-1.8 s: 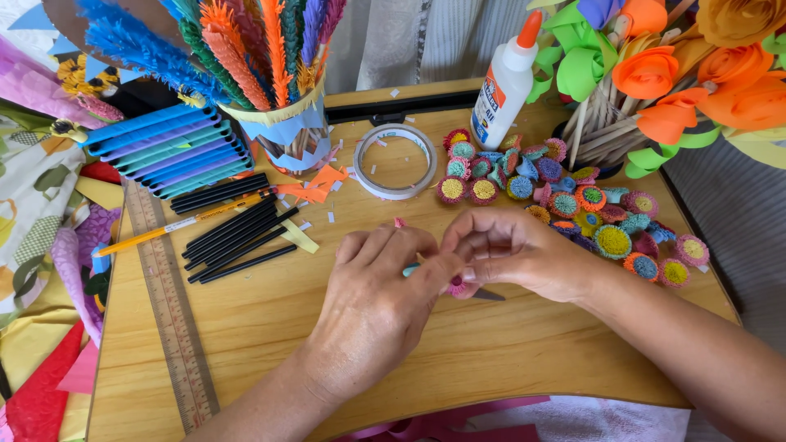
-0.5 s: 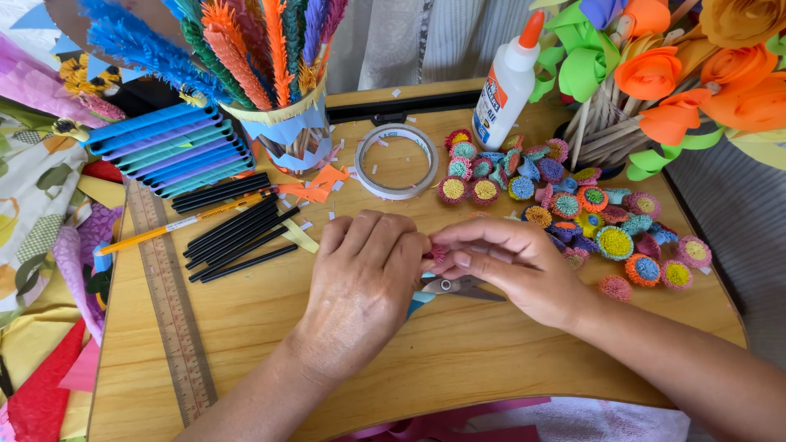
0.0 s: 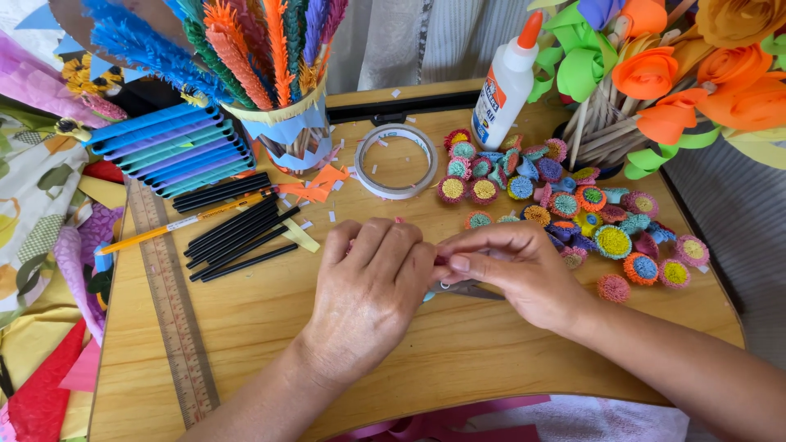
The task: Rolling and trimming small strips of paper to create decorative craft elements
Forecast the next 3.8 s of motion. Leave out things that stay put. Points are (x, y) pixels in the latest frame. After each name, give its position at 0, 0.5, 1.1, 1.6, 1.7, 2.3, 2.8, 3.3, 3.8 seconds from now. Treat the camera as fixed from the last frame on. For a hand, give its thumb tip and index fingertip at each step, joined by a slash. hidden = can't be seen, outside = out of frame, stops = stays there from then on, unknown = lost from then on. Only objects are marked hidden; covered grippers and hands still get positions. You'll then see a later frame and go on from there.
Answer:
pink fringed paper flower: (441, 260) (440, 258) (439, 253) (438, 251) (439, 252) (439, 251) (443, 260) (451, 280) (459, 288)
left hand: (456, 263)/(421, 258) (440, 267)/(425, 258) (439, 269)/(428, 268) (443, 269)/(430, 266) (434, 266)/(428, 269) (432, 267)/(430, 264) (434, 266)/(429, 263) (437, 268)/(435, 271) (444, 276)/(458, 269)
right hand: (454, 266)/(437, 250) (453, 254)/(448, 243) (452, 250)/(445, 240) (452, 251)/(445, 238) (452, 251)/(445, 238) (449, 255)/(449, 243) (451, 255)/(444, 246) (449, 271)/(443, 264) (462, 272)/(425, 221)

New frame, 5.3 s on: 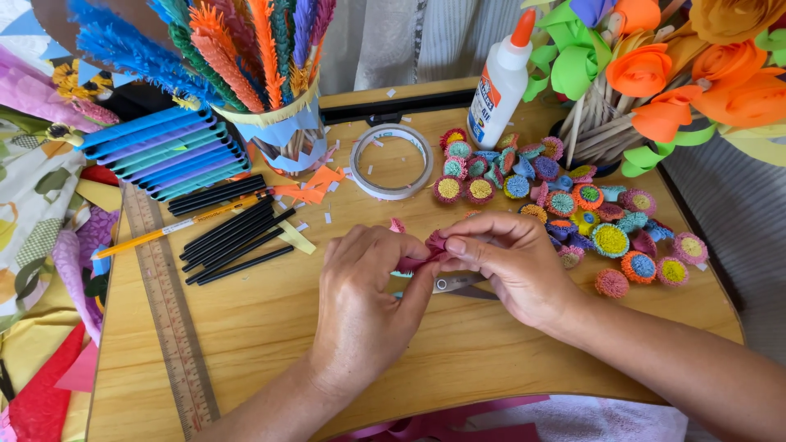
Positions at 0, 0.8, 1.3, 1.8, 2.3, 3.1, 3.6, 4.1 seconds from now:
pink fringed paper flower: (436, 247) (431, 248) (440, 268) (436, 257) (437, 259) (439, 268) (437, 269) (446, 276)
left hand: (433, 262)/(424, 260) (424, 259)/(421, 258) (424, 258)/(420, 264) (430, 270)/(422, 264) (421, 264)/(416, 265) (420, 264)/(423, 264) (426, 265)/(420, 265) (415, 268)/(445, 267)
right hand: (455, 245)/(448, 233) (443, 252)/(436, 242) (446, 259)/(435, 247) (440, 270)/(432, 253) (439, 276)/(443, 257) (440, 285)/(437, 264) (445, 282)/(447, 263) (443, 276)/(445, 266)

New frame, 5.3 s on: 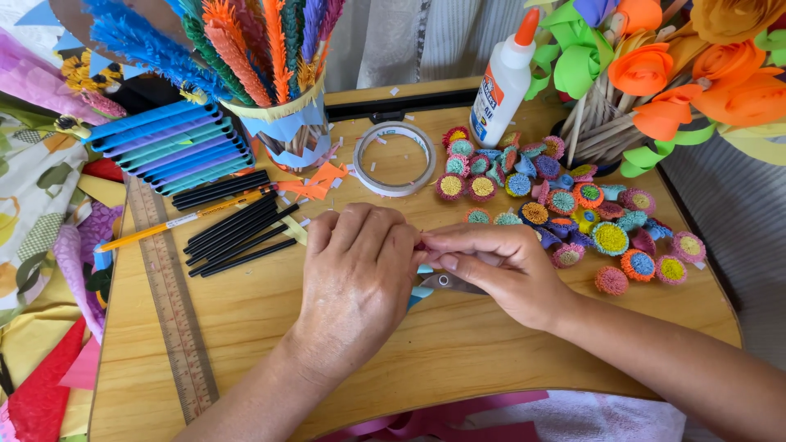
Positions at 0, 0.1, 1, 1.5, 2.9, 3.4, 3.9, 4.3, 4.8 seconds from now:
pink fringed paper flower: (421, 246) (423, 248) (441, 244) (440, 244) (450, 277) (450, 287) (418, 234) (433, 248) (436, 251)
left hand: (429, 241)/(409, 243) (433, 244)/(411, 245) (448, 276)/(419, 270) (429, 249)/(417, 253) (435, 261)/(437, 256) (430, 270)/(439, 275) (417, 235)/(406, 233) (438, 250)/(421, 246) (445, 260)/(425, 247)
right hand: (443, 265)/(424, 241) (443, 265)/(426, 244) (454, 241)/(448, 236) (455, 244)/(450, 233) (456, 272)/(444, 262) (451, 275)/(418, 218) (455, 255)/(425, 229) (452, 253)/(432, 240) (449, 249)/(445, 240)

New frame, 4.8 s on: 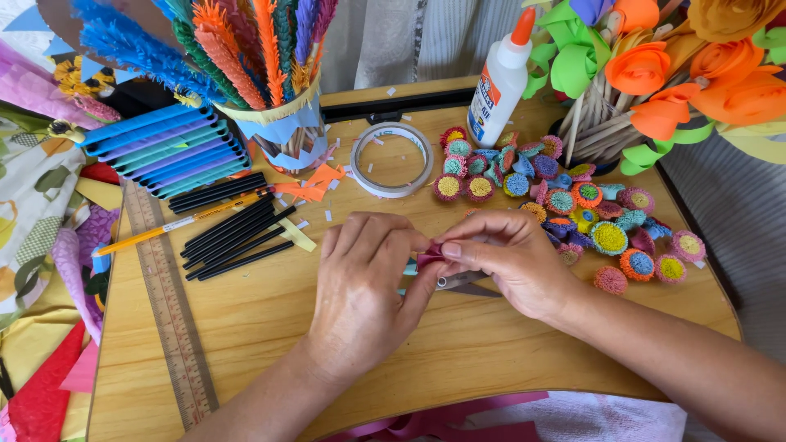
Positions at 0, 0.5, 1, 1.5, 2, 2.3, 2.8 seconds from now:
pink fringed paper flower: (434, 253) (436, 244) (438, 252) (434, 256) (442, 270) stops
left hand: (443, 262)/(422, 250) (433, 259)/(424, 259) (417, 253)/(422, 260) (435, 263)/(427, 252) (434, 264)/(427, 265) (431, 266)/(424, 263) (441, 260)/(440, 255)
right hand: (448, 251)/(443, 242) (449, 243)/(443, 232) (449, 248)/(442, 239) (446, 251)/(439, 242) (441, 263)/(436, 258) (455, 260)/(434, 257) (449, 256)/(439, 225)

